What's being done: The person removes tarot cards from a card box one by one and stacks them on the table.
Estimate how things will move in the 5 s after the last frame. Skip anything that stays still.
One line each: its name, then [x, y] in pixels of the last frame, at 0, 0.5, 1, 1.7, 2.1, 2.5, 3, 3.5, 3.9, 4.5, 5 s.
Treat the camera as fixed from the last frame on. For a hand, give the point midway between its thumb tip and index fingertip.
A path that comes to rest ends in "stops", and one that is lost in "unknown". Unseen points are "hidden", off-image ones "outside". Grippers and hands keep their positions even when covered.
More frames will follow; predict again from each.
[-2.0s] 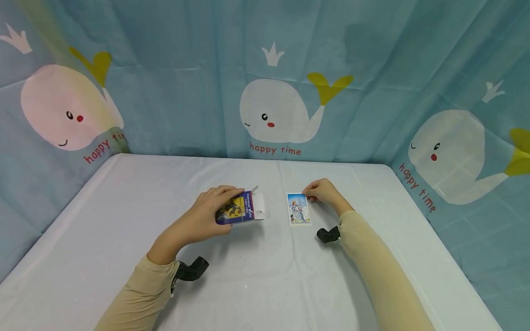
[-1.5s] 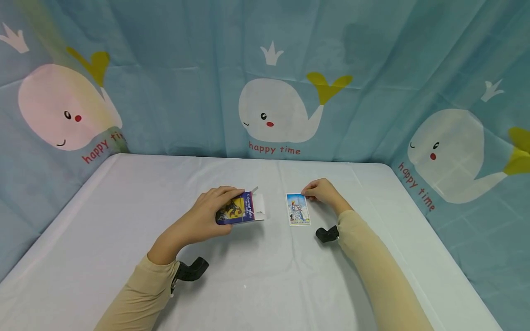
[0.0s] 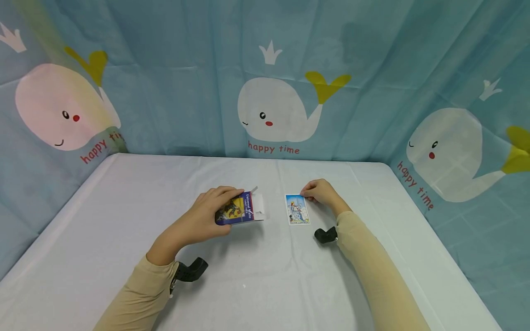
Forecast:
right hand: [297, 196] [298, 194] [298, 187] [279, 197] [267, 204] [259, 204] [256, 206] [256, 210] [257, 211] [264, 204] [264, 209]

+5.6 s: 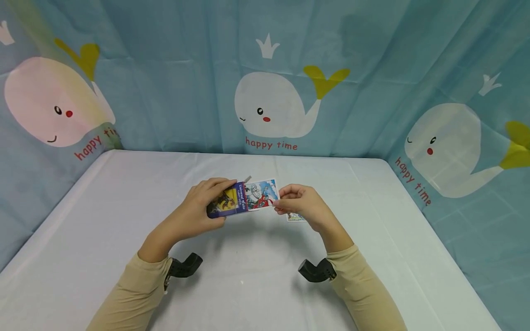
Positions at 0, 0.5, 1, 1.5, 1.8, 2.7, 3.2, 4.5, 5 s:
tarot card with knight on horse: [261, 195] [263, 190] [265, 186] [268, 184] [270, 183] [280, 179] [290, 178] [299, 193] [299, 195]
right hand: [271, 202] [279, 195] [283, 188] [286, 185] [288, 183] [300, 177] [309, 172] [309, 176] [305, 178]

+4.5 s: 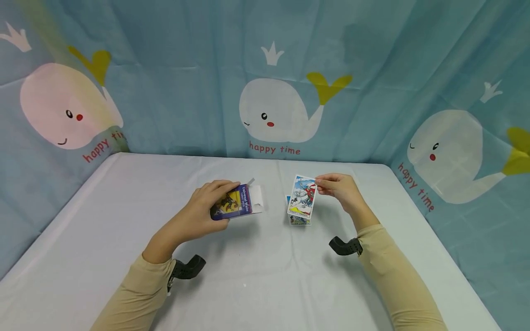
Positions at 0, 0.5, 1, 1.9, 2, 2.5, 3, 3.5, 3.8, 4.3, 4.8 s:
tarot card with knight on horse: [302, 197] [302, 198] [302, 202] [300, 207] stops
right hand: [312, 180] [308, 181] [305, 186] [302, 192] stops

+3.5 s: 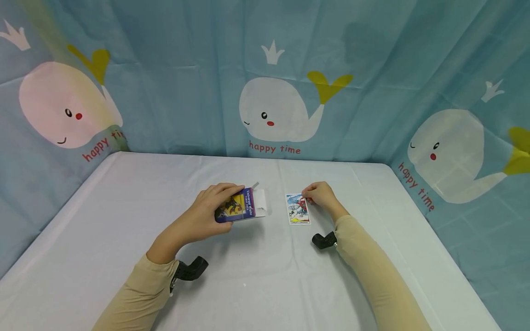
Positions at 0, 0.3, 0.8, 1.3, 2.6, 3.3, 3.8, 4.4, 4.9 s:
purple tarot card box: [235, 205] [236, 205] [236, 206] [236, 206] [236, 206] [237, 207] [241, 209] [244, 213] [244, 212]
tarot card with knight on horse: [297, 209] [297, 208] [297, 209] [297, 209] [295, 219] stops
left hand: [231, 206] [231, 206] [232, 206] [232, 207] [232, 206] [234, 207] [237, 209] stops
right hand: [298, 195] [298, 195] [298, 195] [299, 194] [281, 193] [265, 201] [260, 205] [258, 211] [259, 212]

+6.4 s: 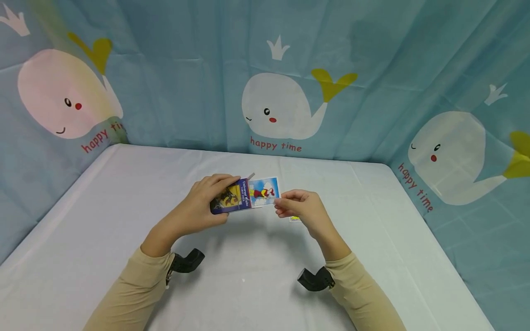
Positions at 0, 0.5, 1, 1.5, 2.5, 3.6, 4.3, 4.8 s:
tarot card with figure in red tunic: [263, 192] [265, 189] [265, 187] [267, 186] [272, 182] [290, 173] [306, 169] [309, 170]
right hand: [271, 202] [276, 198] [277, 196] [282, 194] [291, 186] [310, 177] [326, 172] [328, 172]

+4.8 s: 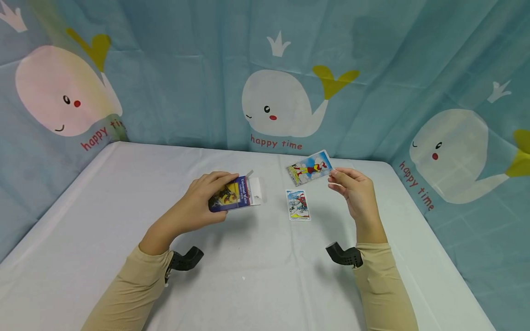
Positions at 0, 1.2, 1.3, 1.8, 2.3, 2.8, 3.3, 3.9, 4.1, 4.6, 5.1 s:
tarot card with figure in red tunic: [310, 168] [310, 185] [309, 186] [306, 193] [304, 197] [303, 199] [300, 201] stops
right hand: [329, 170] [324, 176] [323, 176] [318, 177] [312, 180] [308, 182] [303, 185] [300, 188] stops

